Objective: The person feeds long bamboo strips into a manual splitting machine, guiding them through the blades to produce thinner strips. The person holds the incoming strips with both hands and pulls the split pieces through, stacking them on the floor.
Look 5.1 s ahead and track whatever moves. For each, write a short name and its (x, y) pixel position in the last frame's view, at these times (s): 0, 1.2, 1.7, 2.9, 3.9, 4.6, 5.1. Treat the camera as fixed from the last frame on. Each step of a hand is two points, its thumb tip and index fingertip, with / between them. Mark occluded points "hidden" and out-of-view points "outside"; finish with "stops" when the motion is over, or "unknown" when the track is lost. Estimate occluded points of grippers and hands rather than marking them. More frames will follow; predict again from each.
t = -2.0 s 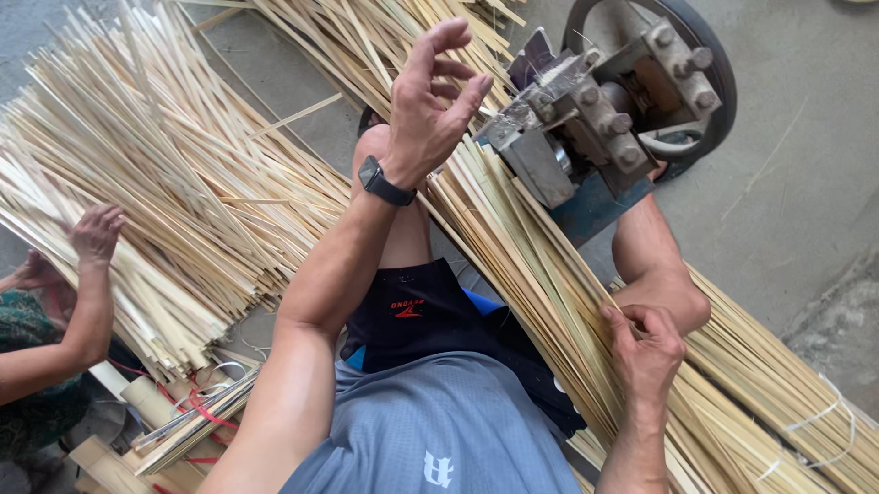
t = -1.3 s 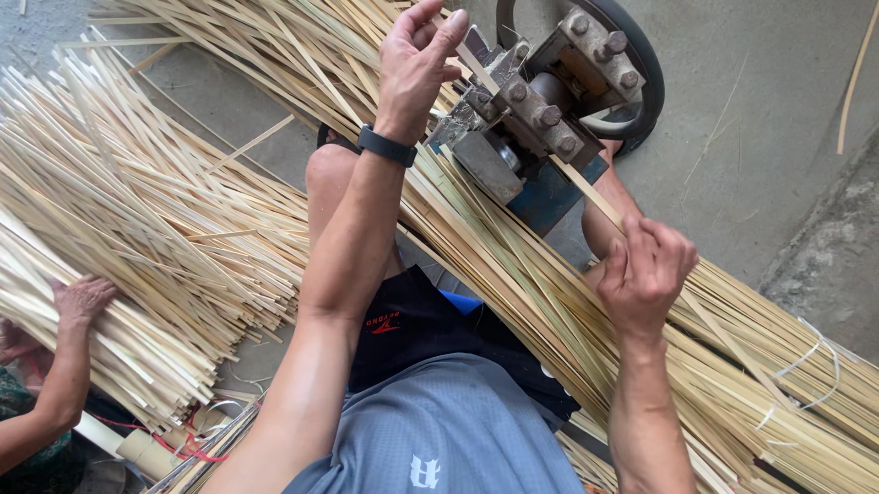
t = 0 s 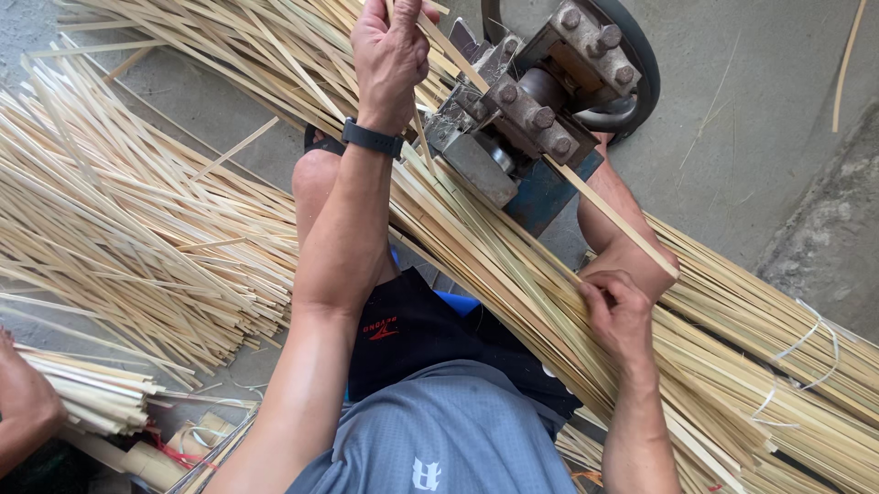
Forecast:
bunch of pale thin bamboo strips: (401, 69) (405, 66) (375, 62) (381, 55) (411, 51) (384, 49) (388, 41)
long bamboo strip: hidden (607, 295) (675, 278) hidden hidden hidden hidden
long bamboo strip: hidden hidden hidden (617, 298) (553, 154) hidden hidden
long bamboo strip: hidden hidden hidden hidden (609, 296) (660, 298) (627, 233)
left hand: outside/(417, 2) outside/(424, 8) outside outside outside/(431, 5) outside outside
right hand: (585, 285)/(585, 283) (603, 295)/(606, 294) (680, 279)/(686, 273) (614, 297)/(615, 295) (597, 295)/(604, 291) (681, 311)/(692, 307) (647, 275)/(665, 259)

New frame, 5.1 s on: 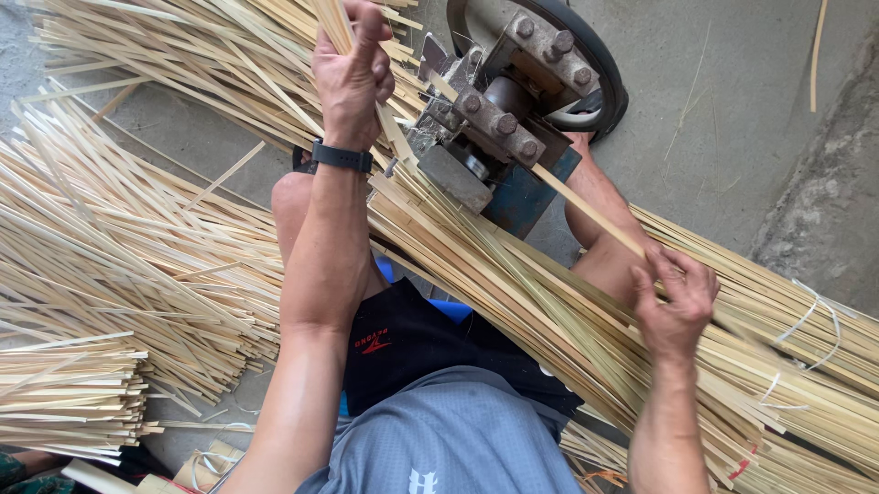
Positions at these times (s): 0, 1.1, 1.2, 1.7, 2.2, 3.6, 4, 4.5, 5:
bunch of pale thin bamboo strips: (357, 62) (354, 64) (361, 64) (380, 64) (348, 64) (341, 61) (377, 69) (365, 65) (372, 69)
long bamboo strip: hidden (587, 201) (561, 176) (426, 53) hidden hidden hidden hidden hidden
long bamboo strip: hidden hidden hidden (673, 304) (697, 294) hidden hidden hidden hidden
long bamboo strip: hidden hidden hidden hidden hidden (655, 264) (555, 166) hidden hidden
long bamboo strip: hidden hidden hidden hidden hidden hidden (592, 288) (687, 285) (615, 223)
left hand: (365, 19)/(369, 17) (309, 5)/(336, 9) (334, 9)/(349, 8) (386, 11)/(386, 13) (327, 6)/(336, 8) (304, 2)/(318, 5) (391, 25)/(380, 13) outside/(369, 2) (383, 23)/(374, 11)
right hand: (634, 270)/(650, 252) (614, 258)/(623, 245) (582, 275)/(586, 263) (688, 310)/(694, 308) (703, 299)/(714, 296) (666, 262)/(668, 260) (588, 290)/(594, 281) (689, 291)/(701, 287) (618, 262)/(633, 247)

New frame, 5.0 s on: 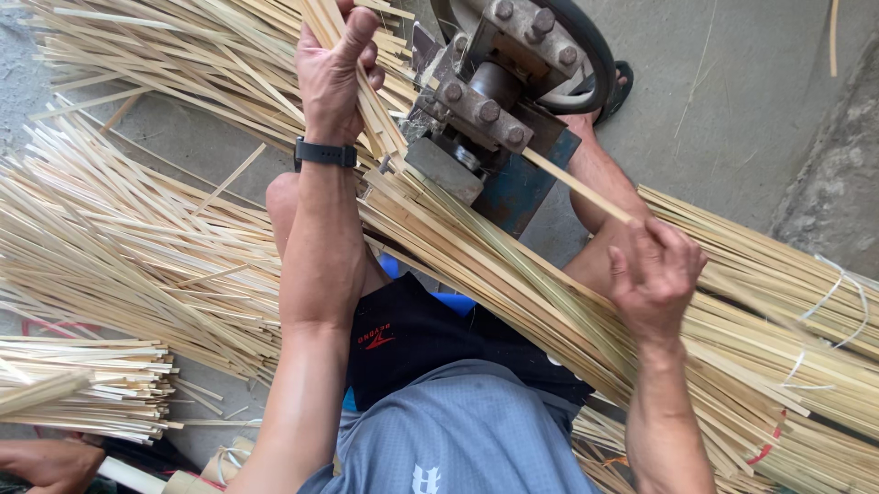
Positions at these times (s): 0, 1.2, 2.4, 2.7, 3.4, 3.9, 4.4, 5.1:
bunch of pale thin bamboo strips: (352, 69) (345, 66) (349, 75) (344, 73) (355, 71) (361, 71) (329, 66) (335, 64)
long bamboo strip: hidden hidden (645, 288) (691, 275) (566, 187) (400, 62) hidden hidden
long bamboo strip: hidden hidden hidden hidden hidden (666, 288) (613, 218) hidden
left hand: (357, 21)/(349, 10) (317, 11)/(326, 18) (330, 13)/(344, 20) (323, 13)/(332, 21) (368, 26)/(360, 15) (362, 16)/(365, 16) (300, 17)/(310, 13) (310, 3)/(325, 9)
right hand: (616, 249)/(630, 232) (680, 250)/(686, 287) (647, 294)/(648, 287) (698, 277)/(700, 278) (597, 263)/(606, 255) (678, 292)/(680, 292) (638, 263)/(652, 245) (703, 288)/(704, 290)

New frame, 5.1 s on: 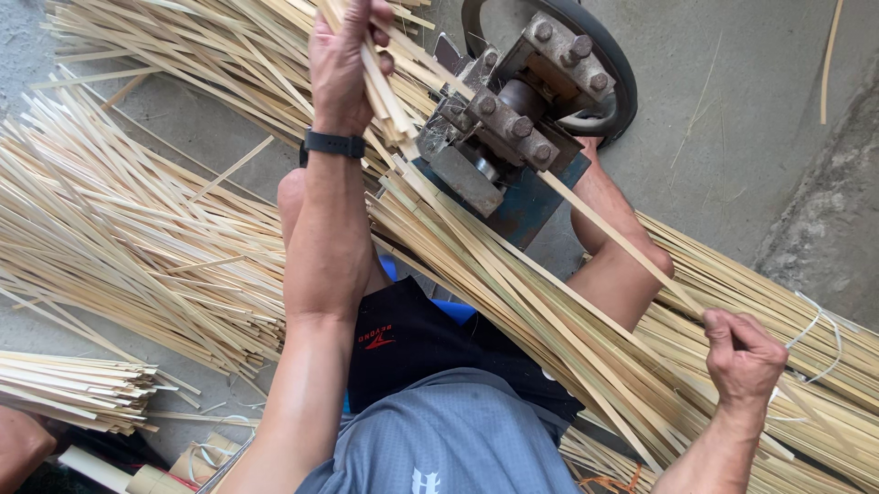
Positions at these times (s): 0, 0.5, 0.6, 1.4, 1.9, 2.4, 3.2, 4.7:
bunch of pale thin bamboo strips: (368, 60) (358, 67) (373, 66) (344, 59) (381, 72) (385, 76) (379, 74) (390, 72)
long bamboo strip: (694, 305) (579, 196) (552, 172) hidden hidden hidden hidden hidden
long bamboo strip: hidden hidden hidden (687, 296) (608, 218) (435, 62) hidden hidden
long bamboo strip: hidden hidden hidden hidden hidden (615, 304) (602, 215) hidden
left hand: outside/(363, 6) (358, 15)/outside (378, 14)/(372, 2) outside/(314, 1) (392, 24)/(380, 3) (389, 17)/(390, 12) (400, 33)/(388, 14) (402, 25)/(393, 7)
right hand: (703, 309)/(704, 311) (610, 284)/(614, 272) (580, 295)/(580, 288) (686, 278)/(685, 300) (581, 286)/(595, 262) (611, 303)/(610, 294) (609, 281)/(618, 271) (582, 303)/(585, 298)

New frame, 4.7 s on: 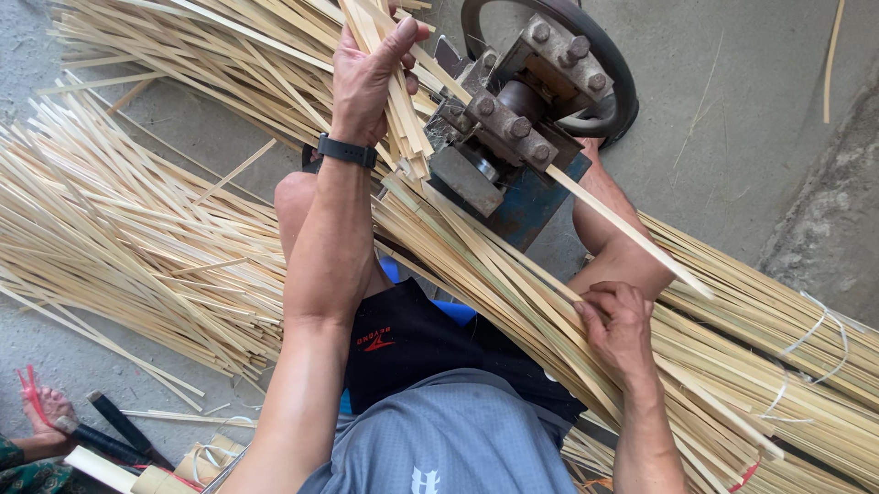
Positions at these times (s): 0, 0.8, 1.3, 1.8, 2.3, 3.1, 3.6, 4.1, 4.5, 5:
bundle of greenish bamboo strips: (555, 316) (555, 316) (559, 316) (566, 300) stops
bunch of pale thin bamboo strips: (390, 74) (336, 68) (389, 80) (386, 83) (378, 75) (365, 76) (367, 76) (394, 75) (395, 76) (365, 66)
long bamboo strip: (588, 307) (656, 267) (465, 91) (431, 57) hidden hidden hidden hidden hidden hidden
long bamboo strip: hidden hidden hidden hidden hidden (651, 298) (691, 276) (590, 180) (446, 57) hidden
long bamboo strip: hidden hidden hidden hidden hidden hidden hidden hidden (626, 285) (696, 296)
left hand: (402, 27)/(393, 10) (314, 4)/(316, 4) (404, 26)/(397, 15) (395, 20)/(383, 10) (353, 2)/(367, 4) (369, 12)/(374, 19) (402, 41)/(388, 20) (420, 23)/(418, 17) (411, 15)/(414, 19) (371, 7)/(375, 8)
right hand: (581, 305)/(584, 299) (661, 272)/(670, 268) (536, 332)/(567, 282) (559, 319)/(563, 268) (600, 281)/(611, 273) (645, 299)/(648, 296) (698, 291)/(706, 287) (593, 269)/(601, 255) (607, 310)/(622, 285) (703, 302)/(712, 296)

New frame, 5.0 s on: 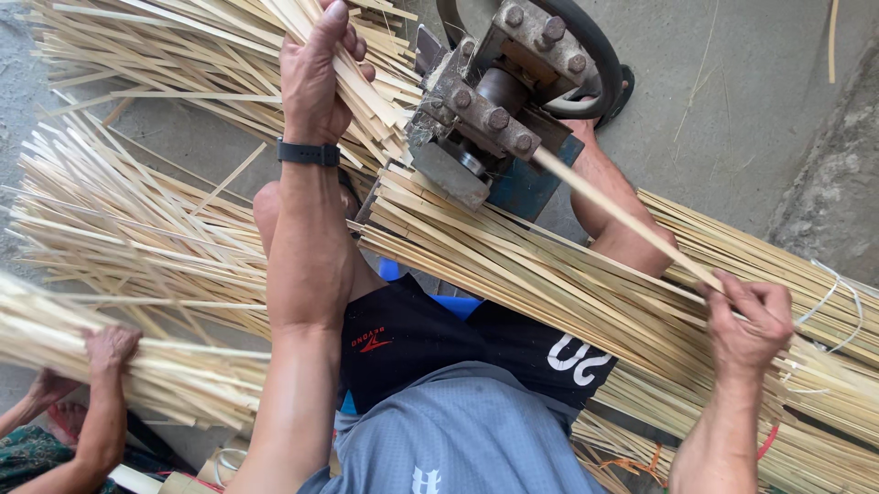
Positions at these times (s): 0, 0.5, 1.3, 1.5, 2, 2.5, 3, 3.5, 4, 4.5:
bunch of pale thin bamboo strips: (338, 69) (370, 73) (337, 64) (342, 65) (369, 72) (376, 73) (346, 64) (371, 71) (381, 73) (347, 63)
long bamboo strip: (703, 276) (550, 165) hidden hidden hidden hidden hidden hidden hidden hidden
long bamboo strip: hidden hidden (675, 273) (707, 259) (621, 197) (414, 50) hidden hidden hidden hidden
long bamboo strip: hidden hidden hidden hidden hidden (635, 281) (688, 273) (638, 212) (436, 58) hidden
long bamboo strip: hidden hidden hidden hidden hidden hidden hidden hidden (661, 284) (694, 265)
left hand: (336, 8)/(343, 9) (386, 22)/(381, 12) outside/(331, 9) (336, 14)/(336, 0) (392, 30)/(379, 8) (386, 22)/(382, 4) (334, 5)/outside (394, 27)/(381, 1) (396, 19)/outside (331, 1)/outside
right hand: (710, 282)/(720, 275) (596, 260)/(610, 240) (718, 295)/(725, 284) (740, 293)/(747, 284) (606, 265)/(611, 255) (637, 280)/(641, 278) (732, 297)/(742, 291) (666, 251)/(675, 245) (666, 285)/(664, 282) (713, 286)/(723, 280)

